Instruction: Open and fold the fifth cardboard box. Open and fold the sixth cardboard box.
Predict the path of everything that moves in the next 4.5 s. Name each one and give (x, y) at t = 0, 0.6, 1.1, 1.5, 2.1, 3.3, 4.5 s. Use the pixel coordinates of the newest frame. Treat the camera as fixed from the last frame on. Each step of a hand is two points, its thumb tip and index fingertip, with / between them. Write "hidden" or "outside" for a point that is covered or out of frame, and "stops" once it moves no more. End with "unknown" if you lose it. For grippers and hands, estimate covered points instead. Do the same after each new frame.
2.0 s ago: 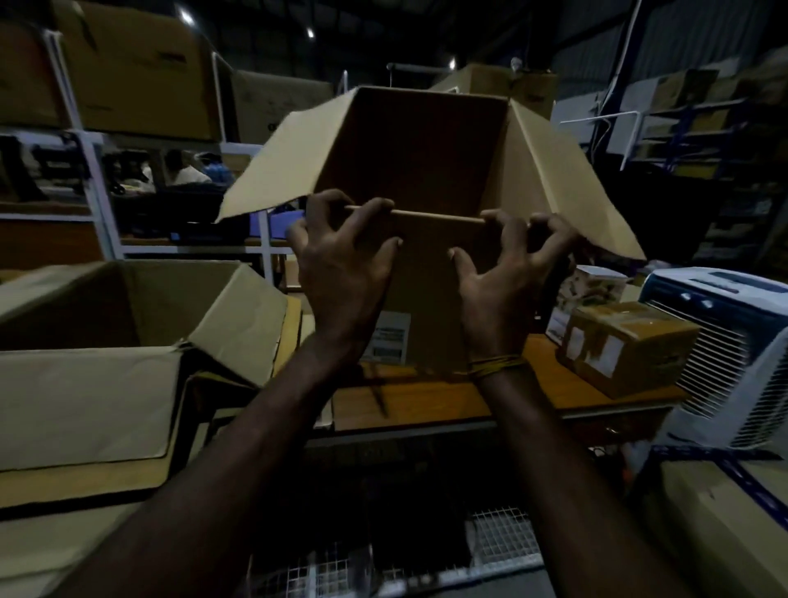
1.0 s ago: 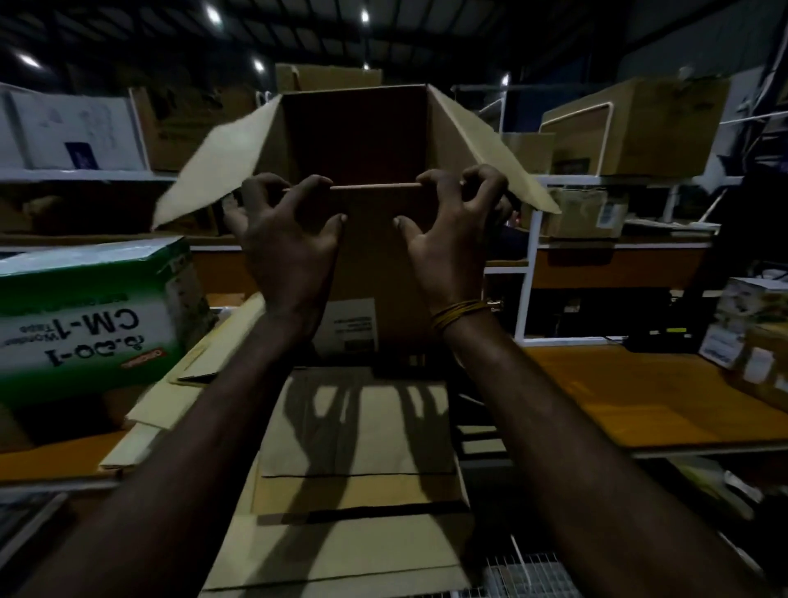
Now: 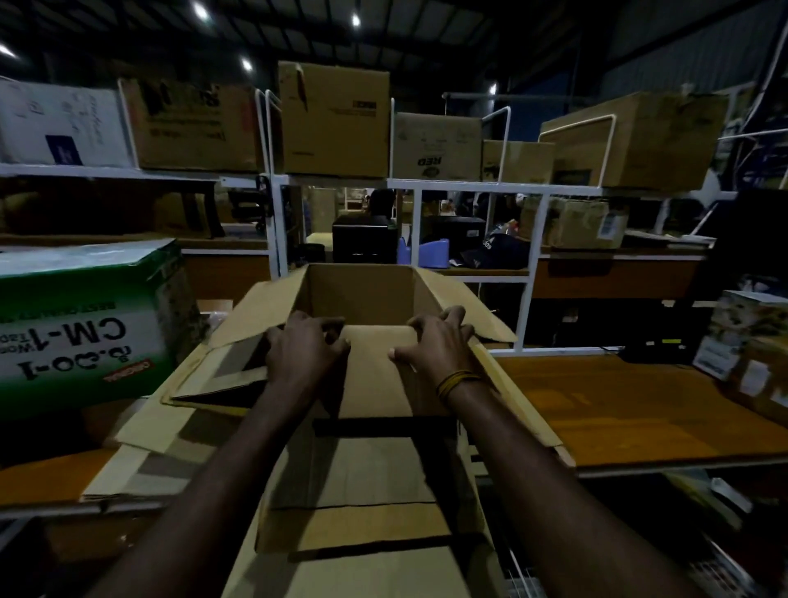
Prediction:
open tan cardboard box with barcode label: (363, 327) (384, 353) (421, 356) (421, 356) hidden hidden hidden
small brown taped cardboard box with white labels: (763, 374) (763, 374) (763, 374) (763, 374) (763, 374) (773, 410) (667, 422)
left hand: (345, 335)/(337, 316) (411, 379)/(392, 342) (643, 435)/(622, 394) outside outside outside (750, 394)/(723, 374)
right hand: (391, 350)/(412, 324) (441, 382)/(449, 342) (662, 450)/(662, 406) outside outside outside outside

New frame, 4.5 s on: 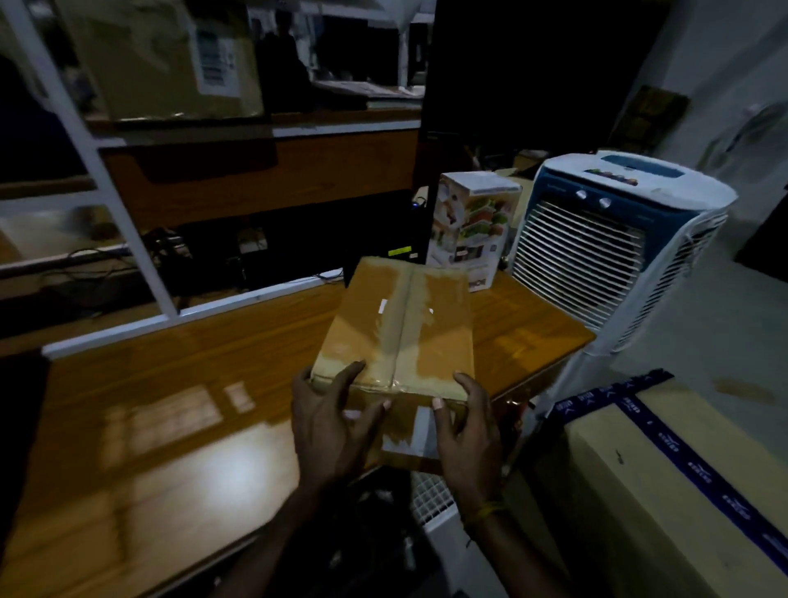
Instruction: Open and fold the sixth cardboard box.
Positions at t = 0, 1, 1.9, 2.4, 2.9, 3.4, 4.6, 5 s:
small brown taped cardboard box with white labels: (396, 358) (346, 366) (324, 335) (317, 335) (304, 352) (303, 377) (322, 375) (333, 365)
left hand: (381, 406)/(356, 367) (333, 482)/(323, 451) (284, 368)/(256, 330) (289, 374)/(270, 341) (275, 336)/(270, 316) (288, 345)/(281, 331) (344, 288)/(343, 256) (383, 311)/(382, 262)
right hand: (435, 401)/(450, 375) (394, 461)/(437, 405) (369, 332)/(405, 293) (351, 346)/(391, 312) (334, 326)/(351, 294) (315, 357)/(321, 321) (361, 322)/(358, 277) (382, 333)/(409, 281)

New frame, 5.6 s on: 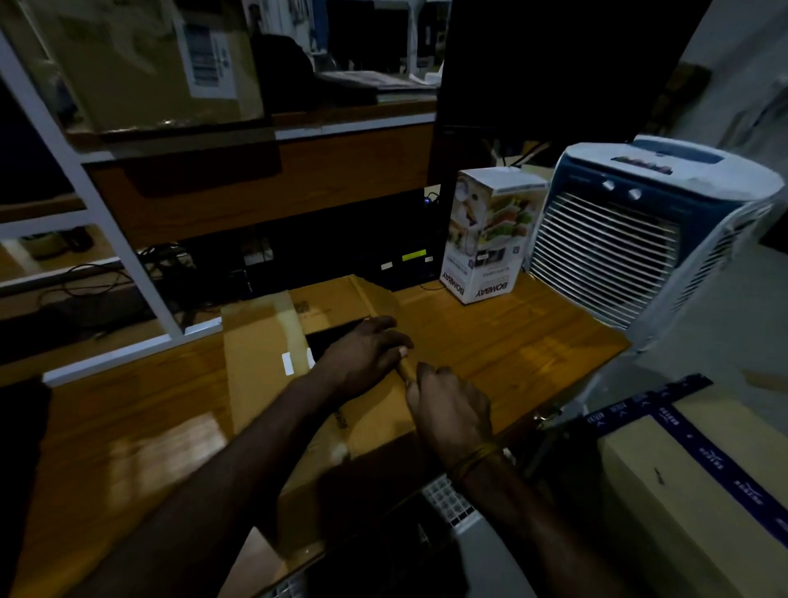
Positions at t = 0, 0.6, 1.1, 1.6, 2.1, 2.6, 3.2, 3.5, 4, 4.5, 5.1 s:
small brown taped cardboard box with white labels: (339, 407) (340, 401) (347, 392) (321, 399) (312, 402) (317, 398) (310, 404) (290, 419) (295, 436) (302, 427) (307, 431)
left hand: (403, 346)/(408, 339) (374, 372)/(369, 338) (314, 398)/(287, 353) (204, 461)/(158, 405) (218, 468)/(180, 462) (211, 471)/(199, 455) (278, 470)/(258, 384) (253, 408)/(254, 377) (275, 564)/(266, 474) (265, 545)/(266, 485) (279, 529)/(260, 475)
right hand: (410, 377)/(420, 372) (393, 374)/(389, 346) (309, 384)/(290, 344) (215, 453)/(175, 359) (202, 462)/(175, 438) (201, 462)/(192, 450) (312, 452)/(290, 364) (301, 425)/(293, 376) (331, 532)/(337, 484) (342, 519)/(327, 469) (287, 498)/(314, 460)

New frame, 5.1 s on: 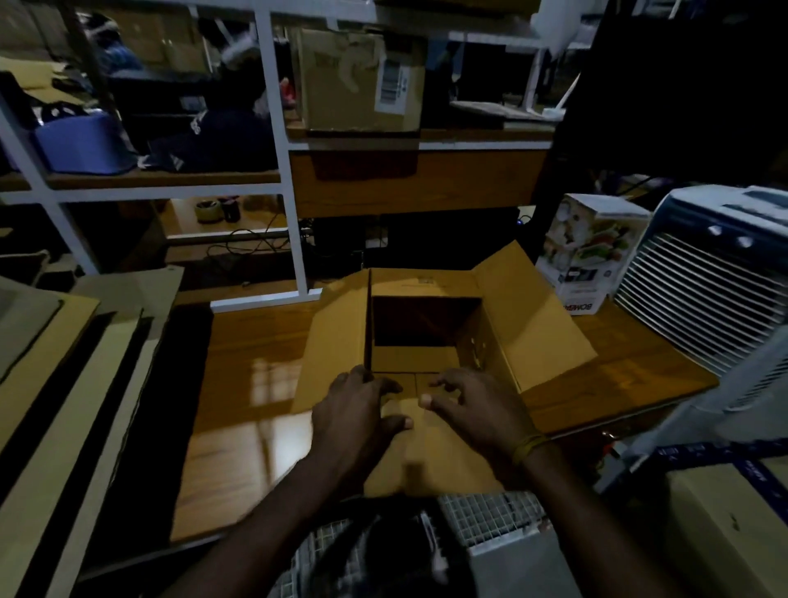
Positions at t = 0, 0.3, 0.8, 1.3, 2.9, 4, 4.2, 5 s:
small brown taped cardboard box with white labels: (425, 364) (423, 362) (423, 362) (428, 362) (422, 364) (437, 353) (438, 363) (415, 381)
left hand: (410, 415)/(397, 379) (403, 385)/(395, 333) (404, 342)/(403, 288) (420, 329)/(417, 289) (392, 273)/(391, 264) (433, 403)/(412, 362) (431, 437)/(414, 393) (388, 459)/(380, 437)
right hand: (421, 393)/(431, 384) (417, 366)/(430, 330) (429, 341)/(443, 291) (429, 338)/(444, 282) (447, 281)/(445, 265) (488, 426)/(490, 366) (486, 443)/(492, 383) (460, 452)/(471, 427)

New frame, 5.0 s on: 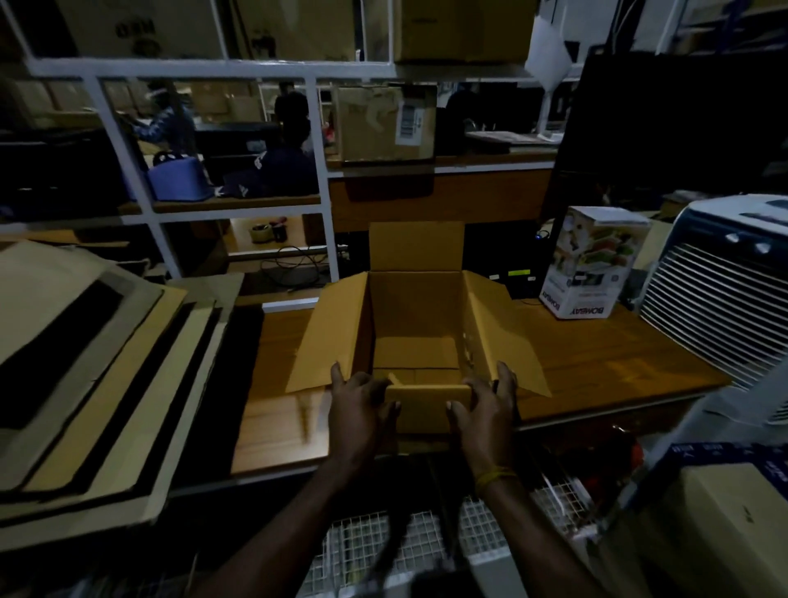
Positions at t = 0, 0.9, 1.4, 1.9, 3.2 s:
small brown taped cardboard box with white labels: (419, 345) outside outside outside outside
left hand: (396, 401)/(390, 386) outside unknown
right hand: (454, 402)/(463, 383) outside unknown

